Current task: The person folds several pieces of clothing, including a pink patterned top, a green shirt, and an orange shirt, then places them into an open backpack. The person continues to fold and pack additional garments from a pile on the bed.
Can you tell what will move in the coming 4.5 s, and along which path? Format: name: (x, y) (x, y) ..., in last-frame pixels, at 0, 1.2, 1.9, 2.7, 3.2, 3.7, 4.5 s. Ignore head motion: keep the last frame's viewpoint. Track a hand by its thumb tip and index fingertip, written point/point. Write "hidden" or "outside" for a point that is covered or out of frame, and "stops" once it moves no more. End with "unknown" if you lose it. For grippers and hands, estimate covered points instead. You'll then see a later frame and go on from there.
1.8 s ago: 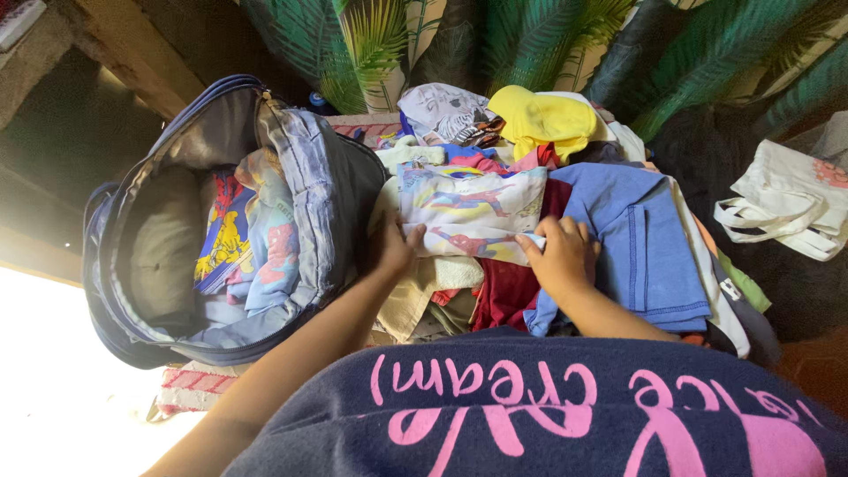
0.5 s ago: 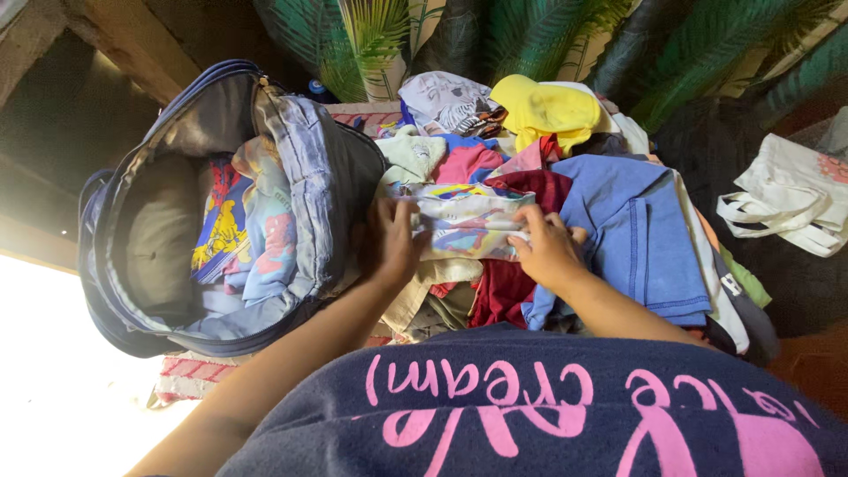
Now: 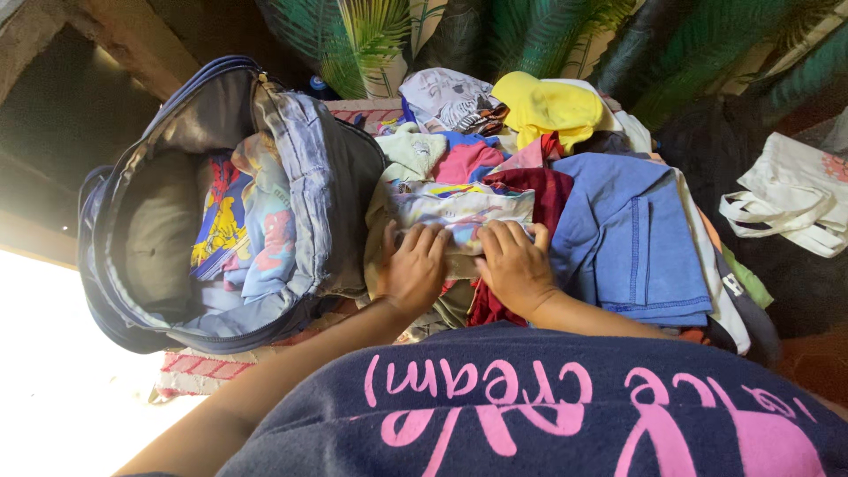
white Spider-Man print garment: (464, 223) (424, 208) (217, 171) (308, 180) (295, 157) (302, 169) (327, 161)
open blue backpack: (228, 212) (228, 212) (228, 212) (240, 219) (240, 223) (248, 229) (247, 221)
left hand: (442, 259)/(445, 231) (440, 215)/(420, 209) (224, 166)/(182, 135) (340, 232)/(313, 179) (334, 196)/(319, 151) (344, 216)/(334, 173) (358, 234)/(356, 184)
right hand: (478, 263)/(480, 235) (443, 214)/(445, 214) (294, 216)/(295, 170) (351, 225)/(338, 186) (354, 223)/(341, 203) (364, 220)/(358, 214) (359, 216)/(353, 213)

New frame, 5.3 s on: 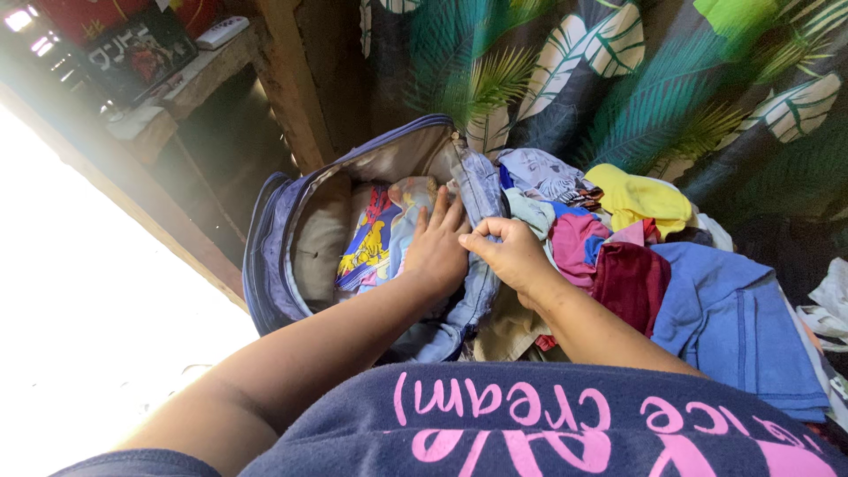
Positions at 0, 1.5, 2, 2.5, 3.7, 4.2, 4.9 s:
left hand: (463, 244)/(467, 210) (463, 251)/(467, 208) (461, 252)/(462, 208) (463, 260)/(470, 218) (458, 262)/(467, 214) (465, 260)/(471, 215) (465, 276)/(468, 228)
right hand: (464, 242)/(471, 253) (463, 249)/(481, 252) (474, 256)/(481, 252) (475, 257)/(482, 252) (475, 258)/(483, 254) (472, 260)/(483, 256) (462, 278)/(459, 242)

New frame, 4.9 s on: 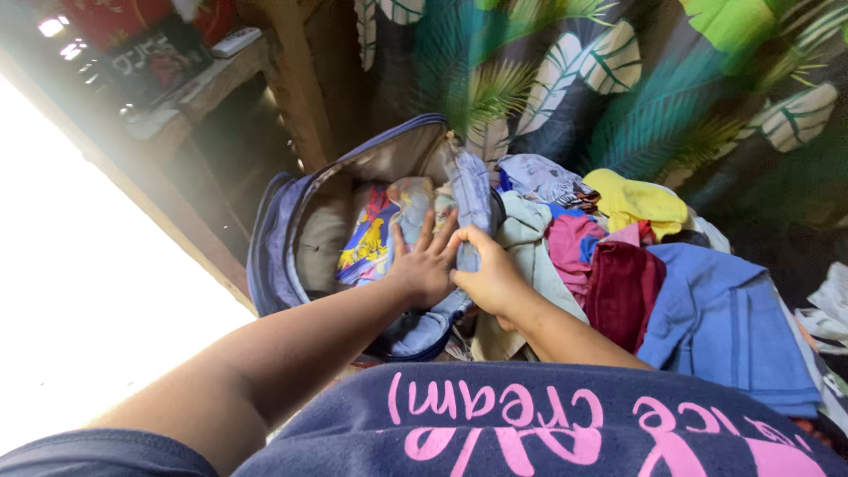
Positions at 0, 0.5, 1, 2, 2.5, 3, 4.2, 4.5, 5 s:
white Spider-Man print garment: (443, 209) (437, 221) (415, 244) stops
pink patterned top with red trim: (624, 235) (624, 235) (624, 235) (624, 235) (624, 235) (605, 234) (700, 189) (763, 160) (697, 190)
open blue backpack: (371, 236) (368, 232) (356, 220) stops
left hand: (457, 278)/(460, 231) (465, 253)/(443, 205) (503, 213)/(493, 161) (511, 289)/(511, 277) (455, 297)/(454, 286) (483, 291)/(486, 282) (544, 133)/(510, 121) (635, 150)/(632, 147) (650, 80)/(643, 84)
right hand: (452, 278)/(449, 244) (455, 282)/(453, 240) (499, 259)/(525, 223) (563, 257)/(560, 252) (529, 267)/(536, 257) (591, 242)/(603, 234) unknown

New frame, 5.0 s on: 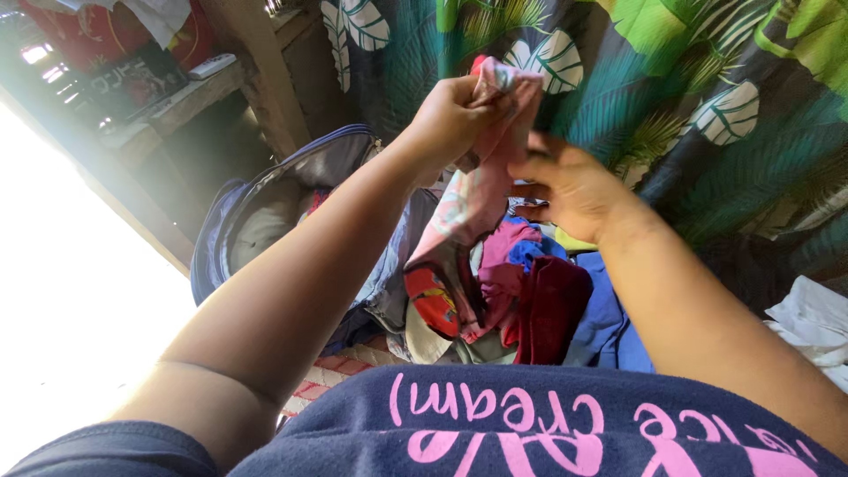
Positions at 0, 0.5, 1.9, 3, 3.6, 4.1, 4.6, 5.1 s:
pink patterned top with red trim: (480, 179) (533, 195) (540, 170) (472, 181) (539, 223) (539, 197) (535, 152) (514, 277)
left hand: (514, 91)/(516, 95) (476, 102)/(492, 90) (506, 116)/(476, 81) (495, 118)/(506, 116) (476, 150)/(513, 172) (493, 157)/(503, 159) (493, 95)/(501, 99) (460, 298)/(475, 292)
right hand: (532, 152)/(518, 145) (594, 141)/(576, 117) (605, 140)/(609, 108) (525, 174)/(551, 147) (578, 163)/(567, 166) (589, 199)/(595, 172) (584, 148)/(600, 136) (555, 334)/(556, 321)

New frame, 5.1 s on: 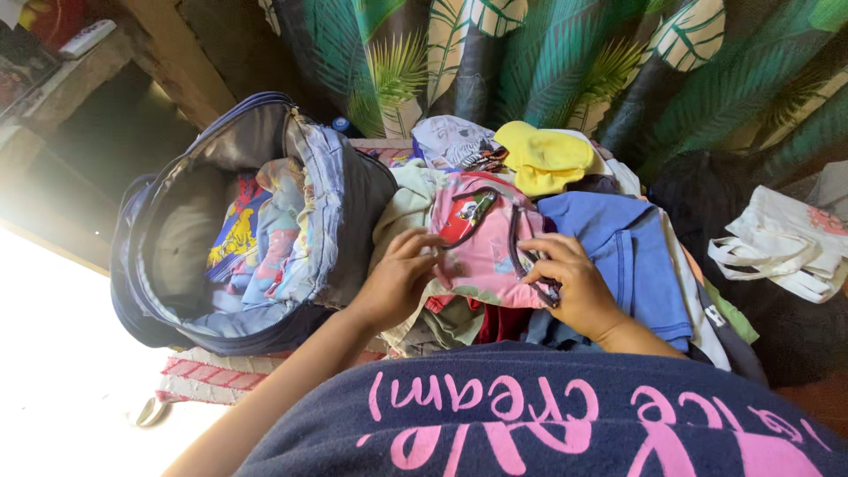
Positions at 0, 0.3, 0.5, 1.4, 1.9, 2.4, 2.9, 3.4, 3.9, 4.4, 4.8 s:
pink patterned top with red trim: (484, 241) (479, 234) (476, 239) (472, 226) (476, 237) (479, 244) (479, 240) (476, 227) (463, 252) (458, 253) (443, 241)
left hand: (428, 271)/(444, 264) (425, 263)/(433, 249) (421, 253)/(412, 238) (419, 246)/(435, 238) (401, 232)/(417, 237) (429, 277)/(432, 260) (429, 249)/(416, 237) (442, 253)/(454, 239) (440, 266)/(443, 263) (449, 234)/(408, 229) (435, 210)/(439, 215)
right hand: (534, 293)/(533, 280) (519, 278)/(517, 269) (518, 266)/(526, 249) (511, 269)/(510, 251) (515, 265)/(521, 258) (507, 290)/(514, 275) (509, 267)/(520, 258) (488, 258)/(480, 240) (481, 278)/(472, 262) (461, 259)/(458, 243) (444, 230)/(460, 221)

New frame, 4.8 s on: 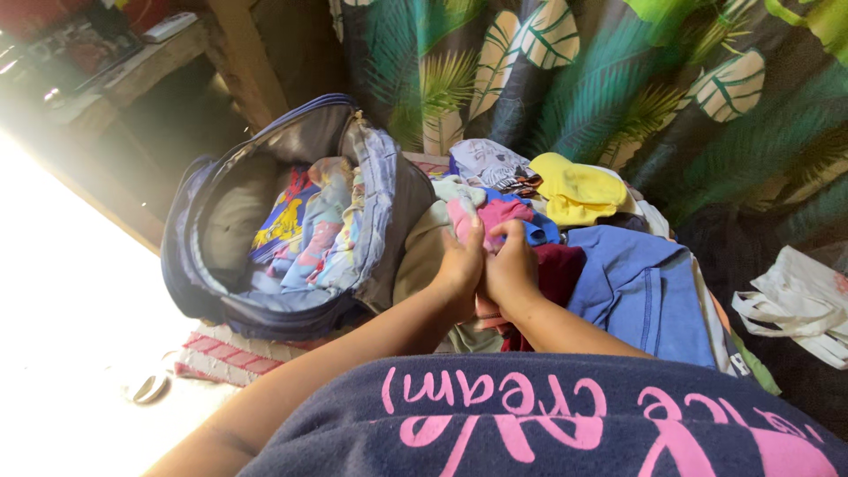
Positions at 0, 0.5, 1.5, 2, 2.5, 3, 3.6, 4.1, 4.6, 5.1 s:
pink patterned top with red trim: (477, 252) (432, 213) (178, 129) (343, 215) (365, 226) (358, 227) (364, 209) (358, 217) (353, 231) (370, 222)
left hand: (476, 221)/(474, 228) (419, 181)/(454, 186) (146, 76)/(188, 93) (363, 184)/(339, 183) (394, 202)/(375, 176) (378, 217)/(381, 188) (380, 251)/(389, 202) (383, 235)/(380, 182) (375, 193)/(363, 146) (532, 233)/(497, 169)
right hand: (479, 242)/(495, 235) (453, 194)/(451, 192) (399, 215)/(423, 179) (389, 238)/(391, 187) (386, 239)/(395, 185) (383, 241)/(395, 186) (386, 245)/(389, 192) (377, 238)/(386, 189) (457, 246)/(470, 211) (656, 323)/(700, 315)

